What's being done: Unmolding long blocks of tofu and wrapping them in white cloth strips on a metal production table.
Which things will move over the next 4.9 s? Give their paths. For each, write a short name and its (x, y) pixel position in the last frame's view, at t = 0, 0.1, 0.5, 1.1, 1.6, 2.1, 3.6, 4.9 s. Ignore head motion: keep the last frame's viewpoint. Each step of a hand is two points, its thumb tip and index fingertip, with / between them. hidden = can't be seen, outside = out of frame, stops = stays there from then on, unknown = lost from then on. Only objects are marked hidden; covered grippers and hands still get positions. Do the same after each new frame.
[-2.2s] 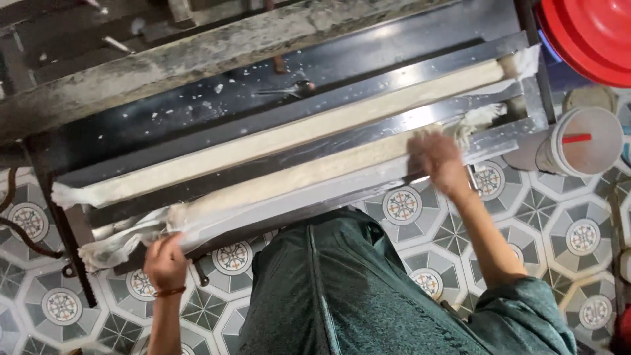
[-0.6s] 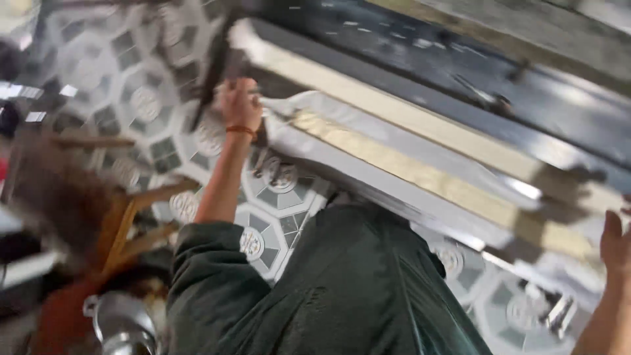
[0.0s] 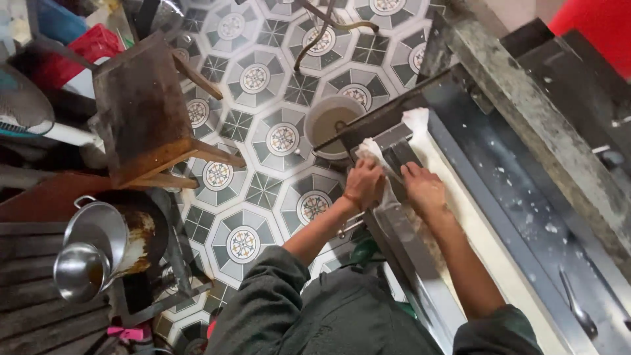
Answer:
white cloth strip: (434, 291) (431, 288) (438, 296) (459, 336) outside outside (465, 342) outside
long crumbly tofu block: (449, 276) (449, 276) (449, 276) (481, 322) outside outside outside outside
left hand: (385, 177)/(380, 177) (384, 179)/(379, 176) (389, 186)/(384, 176) (394, 202)/(388, 193) (403, 229)/(410, 216) (414, 259)/(426, 243) (402, 242)/(403, 238) (447, 216)/(448, 210)
right hand: (409, 186)/(401, 170) (405, 180)/(402, 175) (421, 181)/(418, 175) (426, 195)/(421, 187) (440, 211)/(434, 208) (444, 232)/(424, 226) (449, 227)/(455, 221) (464, 244)/(469, 241)

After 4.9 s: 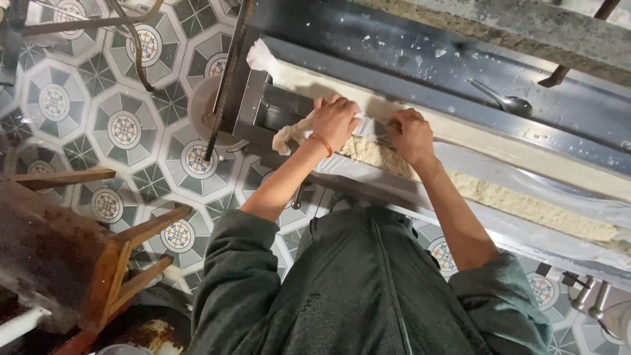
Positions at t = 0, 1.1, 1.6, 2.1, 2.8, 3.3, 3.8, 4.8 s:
white cloth strip: (473, 212) (460, 210) (478, 186) (530, 233) (492, 217) (502, 219) (486, 174) (431, 204)
long crumbly tofu block: (478, 191) (478, 191) (478, 191) (501, 207) (445, 192) (453, 191) (459, 189) (459, 189)
left hand: (357, 120)/(355, 114) (313, 94)/(323, 79) (628, 243)/outside outside (584, 224)/(589, 231) outside/(619, 226) (522, 234)/(532, 232) (308, 141)/(297, 134)
right hand: (390, 128)/(393, 122) outside (615, 247)/(617, 251) outside (590, 267)/(598, 244) (623, 273)/(604, 254) outside (322, 129)/(324, 123)

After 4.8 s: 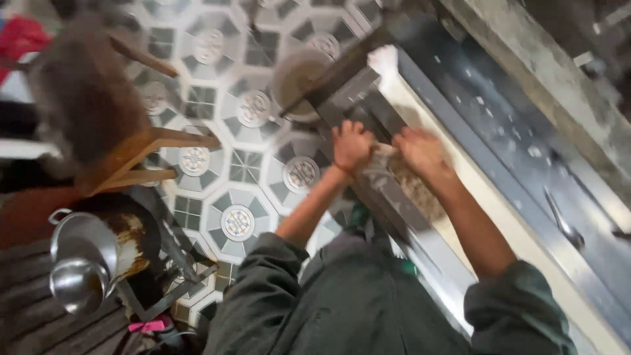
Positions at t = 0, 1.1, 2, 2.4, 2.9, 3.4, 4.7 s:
white cloth strip: (449, 266) (479, 303) (482, 294) (513, 274) (479, 280) (455, 264) (470, 290)
left hand: (375, 148)/(369, 136) (371, 156)/(367, 144) (416, 203)/(422, 191) (399, 198)/(403, 190) (411, 175)/(408, 177) (415, 165)/(426, 155) (397, 160)/(406, 166)
right hand: (393, 146)/(398, 142) (430, 163)/(419, 144) (450, 221)/(450, 218) (477, 273)/(475, 272) outside (538, 321)/(540, 309) outside

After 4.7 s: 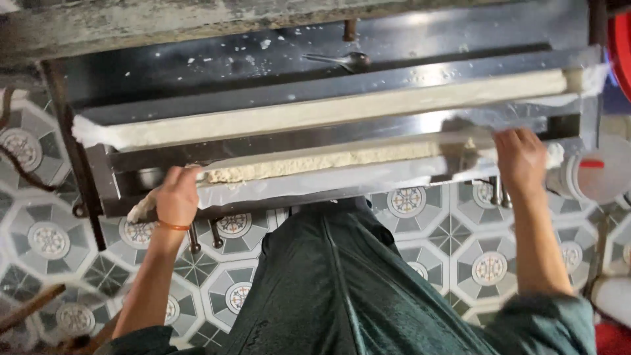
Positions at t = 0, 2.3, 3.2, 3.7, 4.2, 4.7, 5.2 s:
white cloth strip: (340, 177) (324, 183) (302, 148) (328, 173) (349, 136) (337, 143) (345, 140)
left hand: (190, 173)/(201, 168) (221, 202)/(214, 209) (200, 183)/(207, 170) (187, 183)/(186, 181) (190, 140)/(190, 142) (185, 147)/(185, 150) (171, 148)/(171, 148)
right hand: (494, 131)/(495, 140) (381, 130)/(372, 123) (283, 190)/(291, 177) unknown

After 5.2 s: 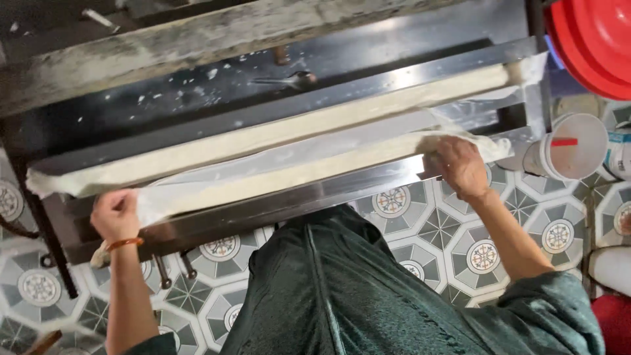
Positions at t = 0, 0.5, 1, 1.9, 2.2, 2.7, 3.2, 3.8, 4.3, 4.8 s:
white cloth strip: (296, 163) (307, 168) (312, 192) (288, 202) (286, 204) (282, 198) (272, 204) (282, 206) (286, 208) (299, 203)
left hand: (130, 193)/(130, 192) (118, 213)/(123, 215) (152, 195)/(141, 184) (150, 211)/(155, 208) (150, 210)/(152, 205) (150, 212)/(132, 215) (133, 222)/(142, 217) (173, 229)/(155, 223) (143, 234)/(136, 228) (184, 232)/(173, 217)
right hand: (434, 156)/(431, 144) (462, 107)/(463, 115) (355, 139)/(352, 134) (203, 247)/(178, 232) (199, 236)/(191, 215) (169, 198)/(142, 188) (154, 198)/(151, 197) (167, 214)/(160, 213) (167, 207)/(165, 202) (183, 188)/(182, 195)

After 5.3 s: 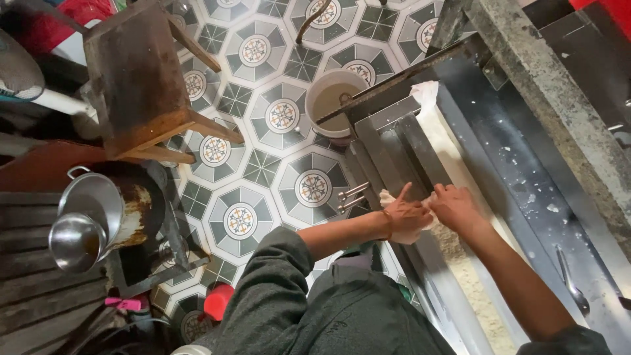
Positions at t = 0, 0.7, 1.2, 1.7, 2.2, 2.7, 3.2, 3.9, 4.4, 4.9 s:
white cloth strip: (473, 330) (483, 349) (478, 327) (469, 330) (485, 333) (476, 322) (479, 338) outside outside outside
long crumbly tofu block: (493, 320) (499, 335) (485, 328) stops
left hand: (418, 230)/(425, 223) (414, 201)/(411, 193) (393, 180)/(384, 173) (438, 200)/(439, 195) (414, 203)/(416, 210) (418, 176)/(421, 180) (391, 187)/(388, 185) outside (478, 351)/outside (462, 306)/(471, 302)
right hand: (436, 204)/(438, 211) (433, 201)/(439, 203) (444, 180)/(443, 165) (460, 221)/(462, 217) (430, 238)/(424, 229) (496, 309)/(499, 306) outside/(481, 351) outside outside outside

